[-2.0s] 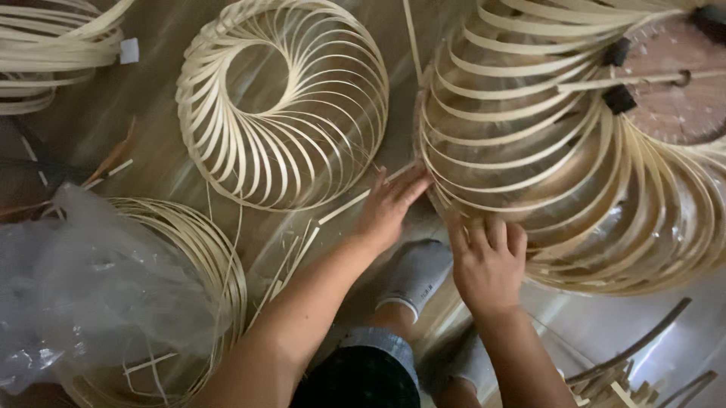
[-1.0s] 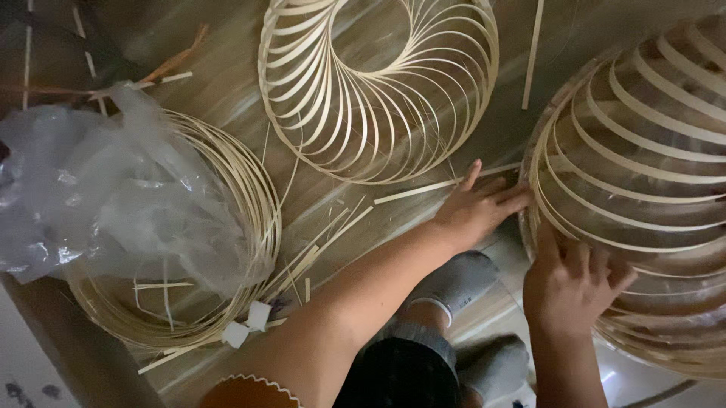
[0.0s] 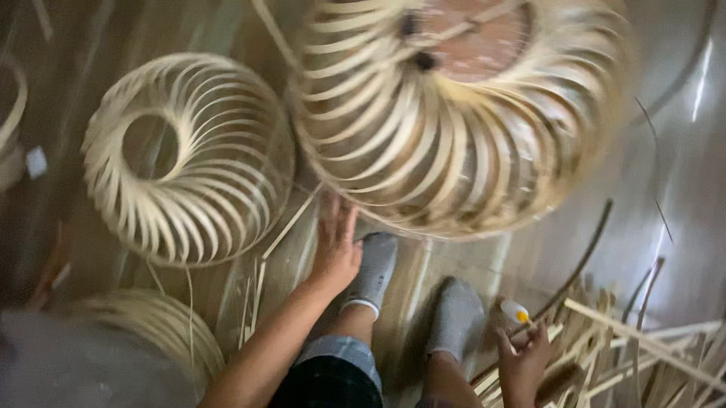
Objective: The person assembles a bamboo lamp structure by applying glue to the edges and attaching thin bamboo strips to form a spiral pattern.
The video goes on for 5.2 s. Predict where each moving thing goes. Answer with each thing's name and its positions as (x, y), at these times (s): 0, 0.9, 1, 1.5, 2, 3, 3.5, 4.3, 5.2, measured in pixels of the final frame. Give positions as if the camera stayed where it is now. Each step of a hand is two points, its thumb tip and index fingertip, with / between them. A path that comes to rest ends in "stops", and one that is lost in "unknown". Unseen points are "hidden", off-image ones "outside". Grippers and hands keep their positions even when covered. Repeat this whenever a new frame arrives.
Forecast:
large spiral bamboo lamp on mold: (459, 91) (527, 108) (530, 115) (562, 127) (551, 119) (546, 130) stops
glue bottle with yellow nozzle: (515, 312) (509, 313) (521, 305) (582, 211) (571, 212) (600, 283) (621, 255) (601, 264) (586, 275)
left hand: (357, 242)/(350, 206) (371, 239)/(363, 192) (371, 239)/(369, 194) (377, 237)/(376, 189) (369, 238)/(368, 190) (400, 248)/(399, 234) (366, 313)/(386, 284) (372, 313)/(390, 284) (377, 314)/(393, 285)
right hand: (498, 336)/(541, 325) (505, 310)/(517, 295) (512, 306)/(528, 296) (575, 202)/(597, 201) (562, 207)/(583, 204) (601, 282)/(618, 274) (630, 251)/(632, 250) (611, 260)/(614, 258) (597, 271)/(598, 267)

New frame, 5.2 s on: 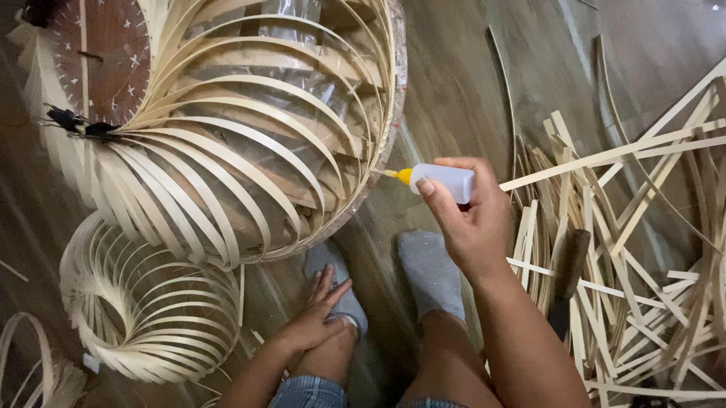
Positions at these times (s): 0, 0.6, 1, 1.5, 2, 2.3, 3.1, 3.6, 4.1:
large spiral bamboo lamp on mold: (216, 119) (225, 117) (231, 117) (241, 143) stops
glue bottle with yellow nozzle: (438, 181) (461, 189) (476, 189) (465, 192) (448, 202) (443, 219) (407, 237) (397, 250) (371, 252)
left hand: (345, 324)/(348, 283) (255, 268)/(259, 251) (306, 277)/(317, 252) (341, 318)/(335, 278) (345, 326)/(343, 281) stops
right hand: (426, 181)/(439, 166) (455, 195)/(463, 175) (470, 194)/(480, 176) (456, 194)/(470, 177) (435, 204)/(452, 188) (429, 221)/(446, 204) (393, 247)/(406, 223) (381, 258)/(391, 235) (354, 264)/(366, 238)

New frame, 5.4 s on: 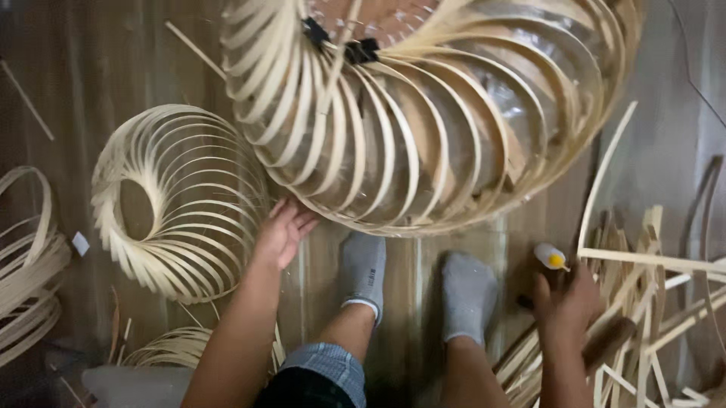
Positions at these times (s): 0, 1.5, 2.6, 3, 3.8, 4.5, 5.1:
large spiral bamboo lamp on mold: (425, 91) (497, 47) (456, 52) (444, 64) (441, 81) (444, 90) (451, 90)
left hand: (293, 204)/(294, 193) (417, 264)/(435, 224) (410, 255)/(432, 226) (411, 257)/(433, 225) (411, 258)/(435, 229) (420, 255)/(440, 224) (421, 249)/(454, 219)
right hand: (536, 274)/(559, 262) (483, 217)/(501, 209) (517, 218)/(527, 212) (483, 223)/(490, 211) (481, 220)/(482, 207) (475, 215)/(472, 204) (485, 210)/(488, 201)

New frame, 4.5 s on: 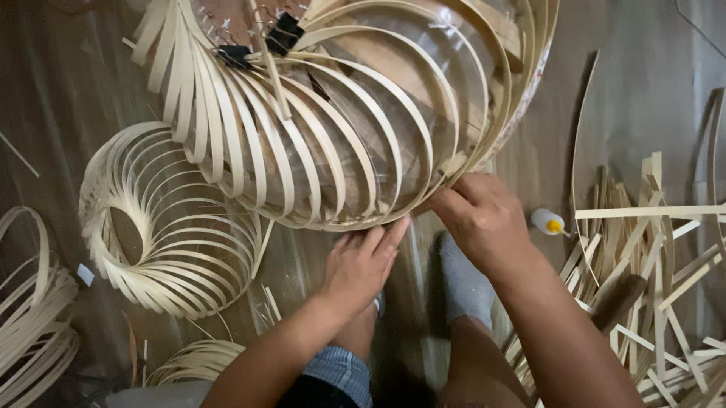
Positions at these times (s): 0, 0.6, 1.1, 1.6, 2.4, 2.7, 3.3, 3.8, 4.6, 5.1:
large spiral bamboo lamp on mold: (346, 85) (345, 84) (344, 83) (334, 94) (341, 91) (346, 85) (344, 93) (346, 84) (308, 27) (332, 24)
left hand: (394, 251)/(407, 217) (392, 245)/(417, 210) (406, 256)/(425, 215) (409, 249)/(422, 208) (413, 245)/(429, 201) (416, 247)/(434, 203) (417, 232)/(441, 196) (414, 246)/(424, 209) (397, 244)/(410, 210) (376, 245)/(384, 213)
right hand: (436, 205)/(429, 194) (447, 196)/(448, 187) (476, 177)/(481, 175) (458, 176)/(469, 180) (462, 176)/(473, 182) (461, 179)/(469, 185) (466, 170)/(472, 174) (440, 209)/(450, 204) (611, 105)/(578, 115) (418, 205)/(419, 194)

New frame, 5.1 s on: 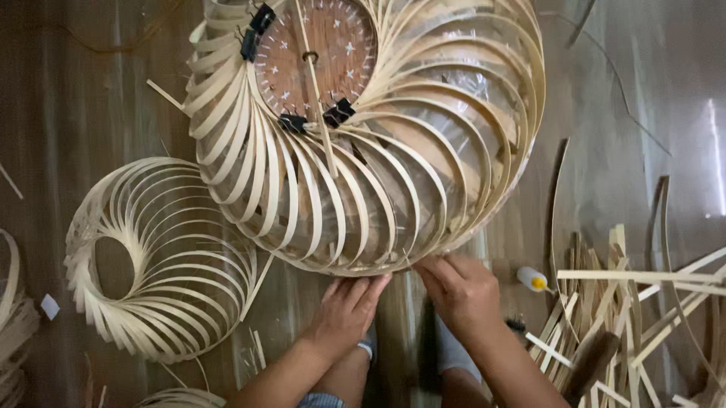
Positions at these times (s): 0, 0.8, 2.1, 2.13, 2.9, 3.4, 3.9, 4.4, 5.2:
large spiral bamboo lamp on mold: (363, 119) (361, 129) (374, 135) (378, 136) (413, 153) stops
glue bottle with yellow nozzle: (532, 279) (532, 279) (532, 279) (532, 279) (496, 273) (540, 245) (529, 251) (525, 263) (488, 288)
left hand: (375, 299)/(386, 270) (346, 300)/(360, 276) (348, 308)/(358, 283) (348, 307)/(357, 283) (361, 328)/(367, 314) (357, 353)/(367, 313) stops
right hand: (419, 266)/(421, 257) (402, 292)/(384, 270) (514, 315)/(545, 301) (512, 312)/(547, 297) (482, 287)/(502, 261) (521, 251)/(543, 233) (512, 248)/(527, 237) (506, 262)/(522, 249) (474, 290)/(482, 273)

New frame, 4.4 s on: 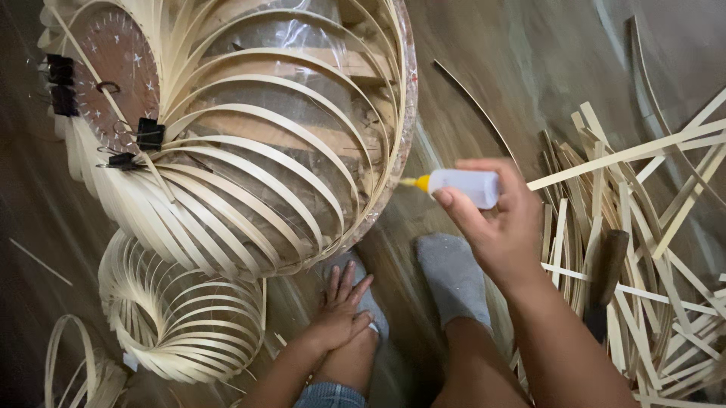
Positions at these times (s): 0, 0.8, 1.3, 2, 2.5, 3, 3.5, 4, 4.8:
large spiral bamboo lamp on mold: (233, 125) (233, 125) (233, 125) (240, 142) (258, 126) (258, 129) (258, 129) (258, 129) (268, 99)
glue bottle with yellow nozzle: (459, 187) (429, 229) (409, 241) (411, 253) (462, 247) (446, 235) (441, 233) (410, 246) (501, 215)
left hand: (371, 318)/(369, 277) (370, 321)/(368, 281) (372, 320)/(369, 279) (323, 287)/(319, 262) (336, 268)/(354, 244) (373, 313)/(375, 276) (371, 314)/(378, 283) (373, 313)/(379, 282) (369, 228)/(383, 224)
right hand: (441, 193)/(459, 168) (418, 235)/(427, 211) (401, 253)/(413, 222) (408, 268)/(415, 231) (456, 261)/(472, 227) (432, 245)/(458, 211) (429, 243)/(454, 210) (407, 258)/(421, 222) (493, 223)/(505, 200)

